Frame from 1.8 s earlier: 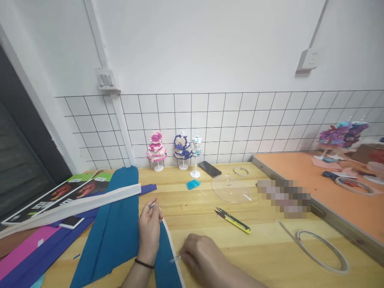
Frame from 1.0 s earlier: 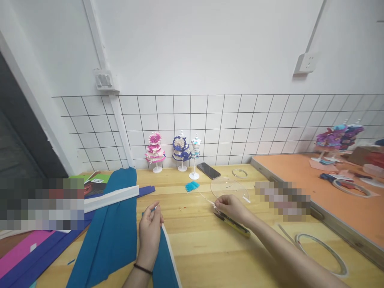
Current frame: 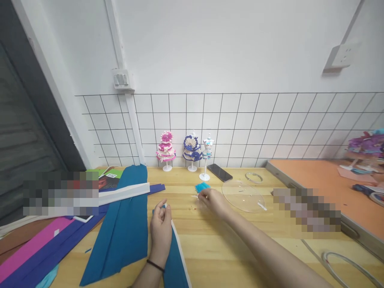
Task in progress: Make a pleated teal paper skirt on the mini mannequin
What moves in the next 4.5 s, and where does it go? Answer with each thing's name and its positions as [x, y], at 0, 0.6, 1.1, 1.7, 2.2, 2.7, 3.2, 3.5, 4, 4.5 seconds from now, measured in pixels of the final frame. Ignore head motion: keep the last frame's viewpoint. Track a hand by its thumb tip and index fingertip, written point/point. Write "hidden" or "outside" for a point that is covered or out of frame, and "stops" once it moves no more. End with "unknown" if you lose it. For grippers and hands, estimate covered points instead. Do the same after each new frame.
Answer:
small white tape backing scrap: [196, 196] [208, 187] [210, 197] [197, 201] [197, 189] [197, 197] [204, 201] [197, 194] [209, 193] [209, 202]
left hand: [171, 204]/[169, 200] [173, 204]/[171, 201] [175, 205]/[175, 203] [176, 206]/[176, 204] [175, 207]/[177, 206] [176, 208]/[178, 206] [176, 207]/[178, 206] [177, 206]/[174, 202] [178, 204]/[181, 212] [178, 206]/[177, 210]
right hand: [197, 202]/[197, 200] [211, 190]/[211, 188] [211, 198]/[211, 195] [199, 199]/[199, 195] [199, 194]/[200, 191] [202, 198]/[201, 195] [207, 200]/[207, 198] [198, 196]/[198, 193] [211, 197]/[210, 194] [213, 202]/[212, 199]

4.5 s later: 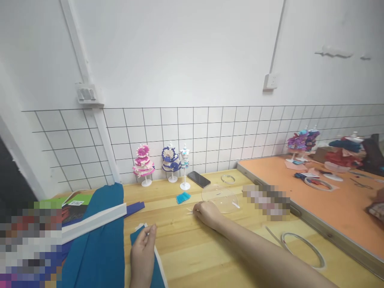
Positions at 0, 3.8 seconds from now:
right hand: [194, 211]/[193, 208] [144, 216]/[144, 217]

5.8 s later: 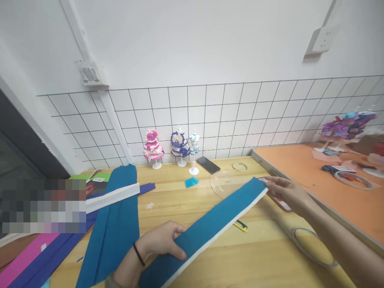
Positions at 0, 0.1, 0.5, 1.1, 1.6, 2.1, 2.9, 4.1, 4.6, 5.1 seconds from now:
teal paper strip with white edge: [211, 226] [215, 226] [195, 220] [164, 231] [162, 240] [175, 238] [183, 232] [191, 233] [192, 235] [194, 231]
yellow and black thread snips: [240, 226] [240, 226] [240, 226] [240, 226] [240, 226] [240, 226] [228, 213] [236, 216] [236, 217] [226, 210]
left hand: [188, 265]/[193, 249] [181, 257]/[184, 244] [149, 236]/[152, 227] [107, 236]/[115, 223] [224, 237]/[228, 217] [220, 224]/[218, 219] [216, 220]/[218, 218] [216, 208]/[216, 213] [225, 224]/[222, 221] [221, 212]/[220, 215]

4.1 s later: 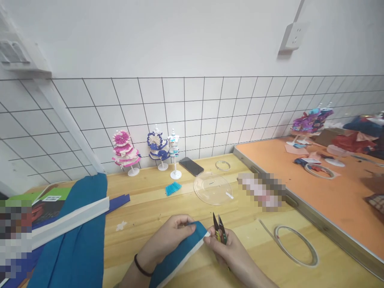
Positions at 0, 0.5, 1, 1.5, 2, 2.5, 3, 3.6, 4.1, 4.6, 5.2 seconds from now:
teal paper strip with white edge: [168, 266] [169, 268] [170, 265] [171, 267] [173, 266] [173, 266] [172, 267] [172, 269] [177, 279] [203, 258] [226, 243]
yellow and black thread snips: [221, 230] [221, 233] [209, 227] [207, 231] [208, 231] [209, 231] [209, 231] [227, 223] [232, 229] stops
left hand: [198, 226]/[198, 231] [209, 246]/[205, 241] [203, 231]/[202, 233] [205, 231]/[202, 234] [207, 232]/[203, 235] [209, 232]/[204, 236] [209, 233]/[206, 236] [207, 233]/[208, 236] [216, 262]/[210, 228] [207, 280]/[207, 252] [189, 253]/[193, 243]
right hand: [203, 235]/[210, 242] [204, 236]/[205, 241] [214, 230]/[208, 238] [212, 233]/[209, 245] [213, 232]/[212, 248] [213, 231]/[217, 249] [214, 231]/[214, 247] [227, 224]/[225, 224] [208, 243]/[206, 242] [265, 215]/[264, 224] [305, 220]/[310, 233]

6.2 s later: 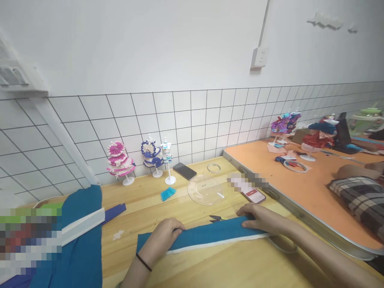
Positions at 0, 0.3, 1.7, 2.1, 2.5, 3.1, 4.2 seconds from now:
teal paper strip with white edge: [211, 234] [211, 234] [157, 267] stops
white mini mannequin with teal and pink patches: [167, 154] [167, 154] [167, 154] [167, 154] [166, 156] [157, 165] [161, 199]
left hand: [181, 229]/[188, 233] [171, 239]/[174, 236] [162, 247]/[169, 237] [163, 207]/[156, 221] [148, 197]/[140, 216] [159, 198]/[160, 196] [180, 210]/[181, 217]
right hand: [244, 223]/[239, 219] [250, 224]/[252, 226] [273, 225]/[281, 236] [219, 200]/[222, 205] [170, 174]/[170, 171] [165, 190]/[171, 195] [175, 204]/[173, 207]

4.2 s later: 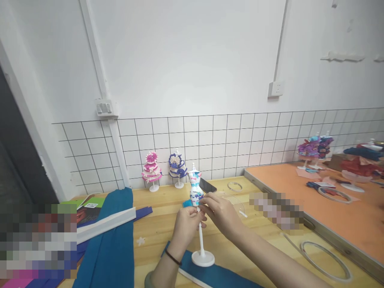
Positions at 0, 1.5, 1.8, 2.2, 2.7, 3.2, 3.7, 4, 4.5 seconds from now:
white mini mannequin with teal and pink patches: [196, 192] [119, 161] [94, 158] [108, 159] [154, 165] [188, 175] [195, 180] [198, 183] [200, 182]
large roll of thin white tape: [325, 261] [325, 261] [325, 261] [325, 261] [325, 261] [319, 253] [261, 213] [237, 208] [233, 204]
left hand: [206, 210]/[206, 217] [131, 182]/[133, 186] [116, 182]/[118, 183] [124, 183]/[126, 182] [158, 187]/[157, 193] [187, 196]/[185, 196] [199, 200]/[197, 200] [204, 203]/[204, 210] [205, 219]/[204, 208]
right hand: [202, 204]/[200, 207] [223, 193]/[227, 196] [207, 204]/[216, 213] [188, 241]/[194, 243] unknown

